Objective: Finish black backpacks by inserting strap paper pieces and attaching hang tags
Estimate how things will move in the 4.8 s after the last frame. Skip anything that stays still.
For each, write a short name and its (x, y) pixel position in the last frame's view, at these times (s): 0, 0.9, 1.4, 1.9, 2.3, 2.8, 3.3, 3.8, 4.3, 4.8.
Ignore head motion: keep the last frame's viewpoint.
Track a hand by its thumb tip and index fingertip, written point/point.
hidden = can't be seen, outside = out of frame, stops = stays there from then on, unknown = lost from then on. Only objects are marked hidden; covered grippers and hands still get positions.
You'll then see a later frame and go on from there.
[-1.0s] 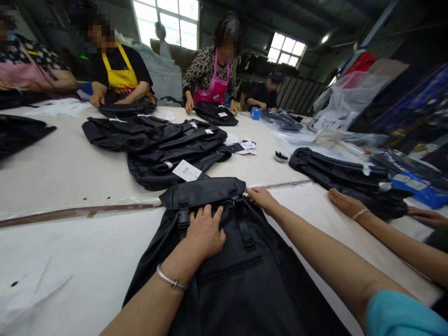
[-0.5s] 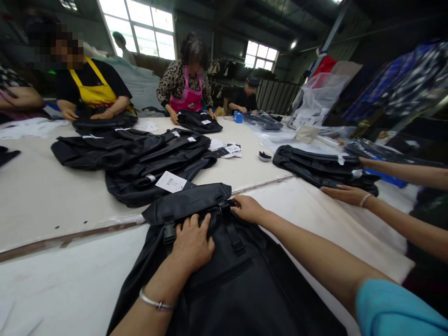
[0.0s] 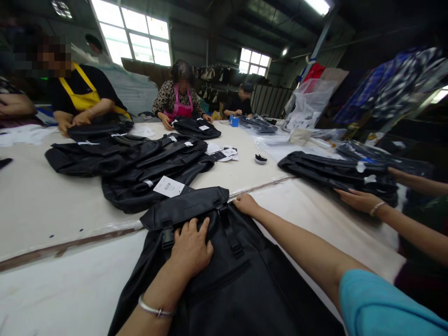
black backpack with buckled flap: (216, 269) (210, 283) (208, 277) (209, 267) (207, 264) (206, 261) (201, 238) (205, 263) (210, 272) (208, 273)
left hand: (208, 241)/(207, 219) (141, 241)/(142, 241) (146, 230)/(148, 235) unknown
right hand: (234, 200)/(236, 206) (230, 203)/(234, 206) (229, 200)/(232, 204) (227, 196)/(223, 183) (225, 194)/(224, 198) (221, 191)/(219, 189) (222, 191)/(218, 191) (221, 193)/(219, 196) (224, 196)/(215, 186) (235, 203)/(232, 201)

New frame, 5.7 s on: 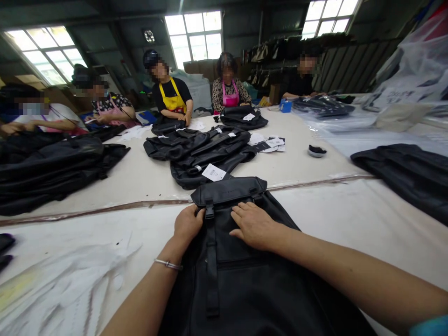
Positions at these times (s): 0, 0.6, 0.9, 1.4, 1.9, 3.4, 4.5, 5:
black backpack with buckled flap: (242, 257) (242, 255) (243, 256) (240, 251) (243, 261) (244, 279) (253, 281) (250, 280)
right hand: (230, 231)/(230, 212) (225, 226)/(230, 203) (226, 227)/(232, 201) (224, 218)/(240, 201) (229, 234)/(231, 210) (204, 308)/(197, 304) outside outside

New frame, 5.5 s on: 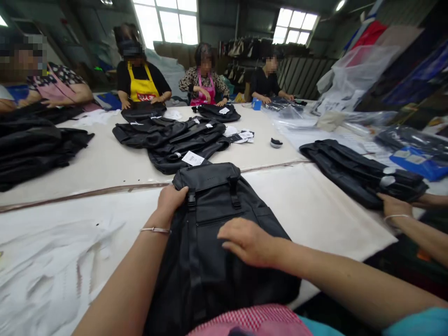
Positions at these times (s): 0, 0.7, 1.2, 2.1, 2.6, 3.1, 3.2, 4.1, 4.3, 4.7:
black backpack with buckled flap: (217, 229) (221, 223) (219, 222) (219, 223) (219, 224) (221, 220) (221, 219) (222, 219) (222, 218) (221, 222)
left hand: (188, 190)/(182, 189) (226, 186)/(228, 173) (225, 181)/(230, 173) (225, 182)/(231, 175) (225, 182)/(229, 176) (222, 190)/(225, 182) (227, 192)/(226, 191) (235, 177)/(234, 181) (233, 176)/(233, 179) (226, 178)/(231, 181)
right hand: (225, 249)/(219, 242) (238, 202)/(238, 204) (245, 235)/(245, 238) (236, 233)/(238, 241) (238, 254)/(243, 265) (247, 259)/(249, 260) (243, 273)/(245, 267) (243, 208)/(242, 203) (241, 199)/(241, 198) (235, 194)/(234, 195)

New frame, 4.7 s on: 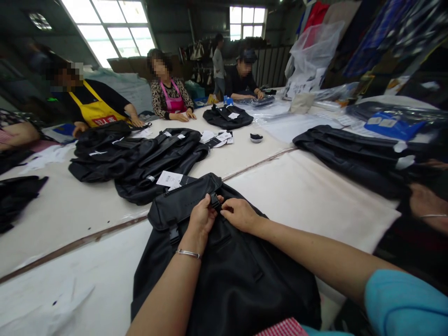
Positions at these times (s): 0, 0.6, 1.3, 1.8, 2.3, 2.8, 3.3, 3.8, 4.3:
black backpack with buckled flap: (214, 252) (212, 249) (210, 249) (210, 252) (210, 254) (199, 241) (196, 238) (206, 234) (204, 254)
left hand: (209, 194)/(215, 196) (213, 195)/(217, 199) (218, 197)/(220, 203) (221, 202)/(219, 211) (220, 206)/(214, 217) (222, 214)/(216, 220) (220, 215)/(213, 217) (222, 211)/(213, 215) (224, 211)/(218, 215)
right hand: (223, 212)/(222, 213) (222, 208)/(221, 211) (226, 208)/(223, 211) (221, 203)/(229, 214) (222, 209)/(230, 212) (221, 214)/(228, 221) (226, 226)/(224, 224) (232, 264)/(232, 261) (239, 307)/(253, 323)

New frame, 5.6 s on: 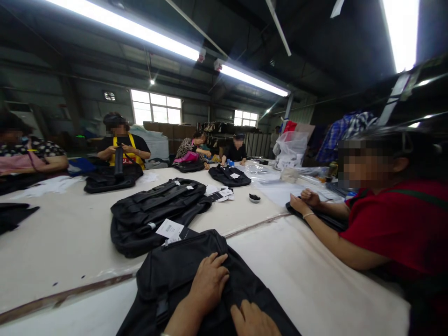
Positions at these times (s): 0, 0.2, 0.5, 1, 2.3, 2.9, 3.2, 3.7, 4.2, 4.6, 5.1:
black backpack with buckled flap: (199, 303) (200, 303) (200, 318) outside outside outside outside outside outside outside (205, 332)
left hand: (225, 276)/(230, 277) (232, 272)/(230, 275) (236, 270)/(231, 275) (233, 262)/(233, 267) (151, 318)/(168, 291) (166, 296)/(181, 278) (165, 297)/(179, 279) (160, 300)/(177, 282) (178, 302)/(177, 283) (142, 281)/(148, 260) (146, 272)/(156, 252)
right hand: (243, 314)/(235, 313) (246, 317)/(233, 304) outside/(238, 300) (244, 316)/(244, 325) outside (208, 269)/(205, 317) (190, 295)/outside outside (216, 272)/(213, 257) (228, 242)/(222, 233) (217, 236)/(210, 231)

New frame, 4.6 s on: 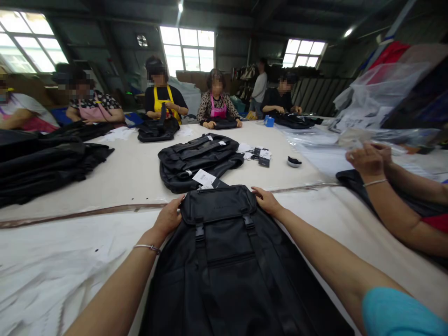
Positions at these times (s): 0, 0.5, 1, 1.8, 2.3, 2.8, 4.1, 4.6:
black backpack with buckled flap: (231, 266) (230, 253) (225, 245) (224, 227) (222, 225) (225, 230) (226, 246) (227, 246)
right hand: (256, 197)/(251, 189) (246, 191)/(239, 185) (249, 190)/(248, 194) (245, 190)/(243, 191) (246, 190)/(244, 188) (246, 191)/(243, 190) (250, 192)/(245, 182) (248, 188)/(246, 189)

